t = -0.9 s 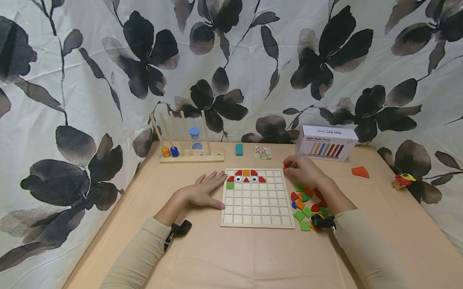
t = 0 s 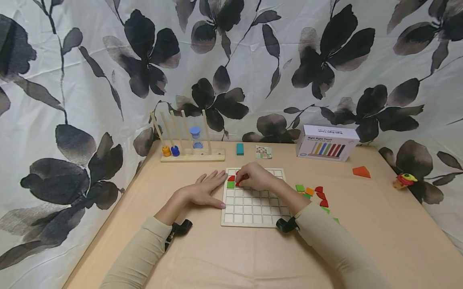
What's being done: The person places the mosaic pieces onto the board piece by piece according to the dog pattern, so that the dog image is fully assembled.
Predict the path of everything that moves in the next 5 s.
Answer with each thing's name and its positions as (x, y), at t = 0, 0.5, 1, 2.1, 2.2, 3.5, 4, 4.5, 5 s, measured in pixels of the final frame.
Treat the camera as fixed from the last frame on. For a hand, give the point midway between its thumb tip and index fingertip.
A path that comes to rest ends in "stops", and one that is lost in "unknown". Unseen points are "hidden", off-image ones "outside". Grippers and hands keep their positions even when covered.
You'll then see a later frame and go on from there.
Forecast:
red quarter-circle tile: (319, 189) (319, 189) (319, 189) (320, 192) (320, 192) (256, 185) stops
right hand: (236, 185) (237, 186) (248, 177) (319, 190) (320, 191) (253, 184) (251, 186) (266, 183) (310, 205)

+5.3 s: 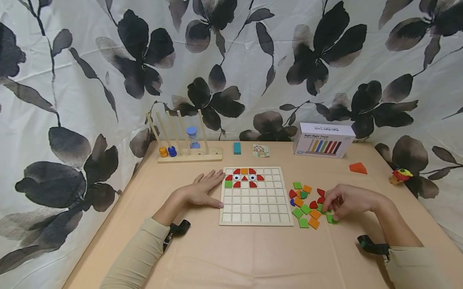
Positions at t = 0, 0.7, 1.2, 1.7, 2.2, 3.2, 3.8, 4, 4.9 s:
green square tile: (331, 218) (336, 212) (336, 206) (280, 179) (261, 184) stops
red quarter-circle tile: (320, 192) (320, 192) (320, 192) (320, 192) (320, 192) hidden (319, 190) (319, 190) (297, 171)
right hand: (328, 216) (337, 214) (335, 206) (282, 179) (260, 183) (274, 178) (320, 190) (320, 192) (295, 173)

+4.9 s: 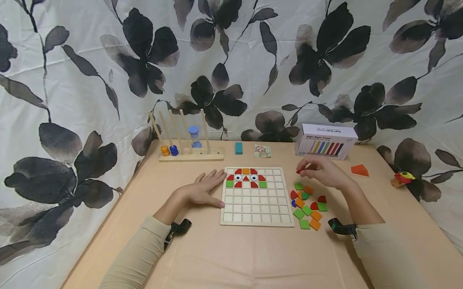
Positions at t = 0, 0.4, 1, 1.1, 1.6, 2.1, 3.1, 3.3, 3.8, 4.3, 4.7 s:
red quarter-circle tile: (299, 171) (242, 182) (229, 191) stops
red quarter-circle tile: (294, 194) (294, 194) (294, 194) (294, 194) (294, 194) (294, 194) (290, 186) (283, 177) (243, 182) (238, 189) (237, 190)
right hand: (297, 173) (241, 181) (227, 192) (227, 192) (229, 190) (282, 173) (288, 186) (280, 180) (243, 185) (236, 189) (235, 190)

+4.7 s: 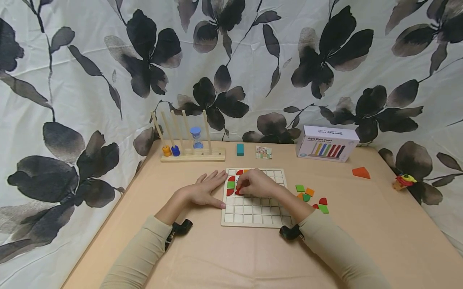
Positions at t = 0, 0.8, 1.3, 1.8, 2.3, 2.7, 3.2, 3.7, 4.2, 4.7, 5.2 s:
orange square tile: (310, 192) (310, 192) (310, 192) (310, 192) (311, 187) (289, 172) (250, 188) stops
right hand: (237, 192) (238, 194) (289, 178) (308, 191) (312, 185) (289, 173) (250, 189) (247, 193) (254, 187) (310, 183) (323, 195)

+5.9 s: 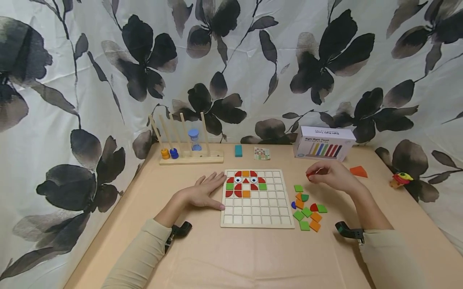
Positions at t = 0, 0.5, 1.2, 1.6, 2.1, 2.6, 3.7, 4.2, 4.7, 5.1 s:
red quarter-circle tile: (309, 173) (268, 180) (255, 192) (254, 194) stops
red quarter-circle tile: (314, 208) (314, 208) (314, 208) (314, 208) (314, 208) (314, 211) (275, 185) (262, 196) stops
right hand: (307, 176) (267, 182) (253, 194) (252, 196) (273, 189) (312, 212) (275, 185) (260, 195) (258, 197) (258, 199)

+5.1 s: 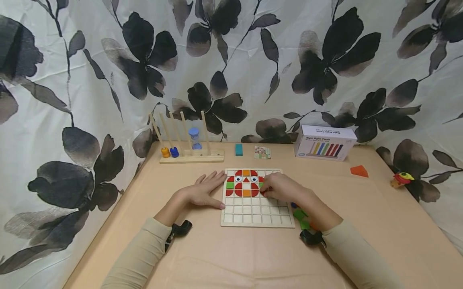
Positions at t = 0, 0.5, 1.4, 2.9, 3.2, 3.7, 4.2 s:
green square tile: (322, 208) (322, 208) (322, 208) (247, 197) (246, 202) stops
right hand: (260, 195) (276, 188) (308, 198) (246, 196) (244, 202) (275, 189) (299, 200)

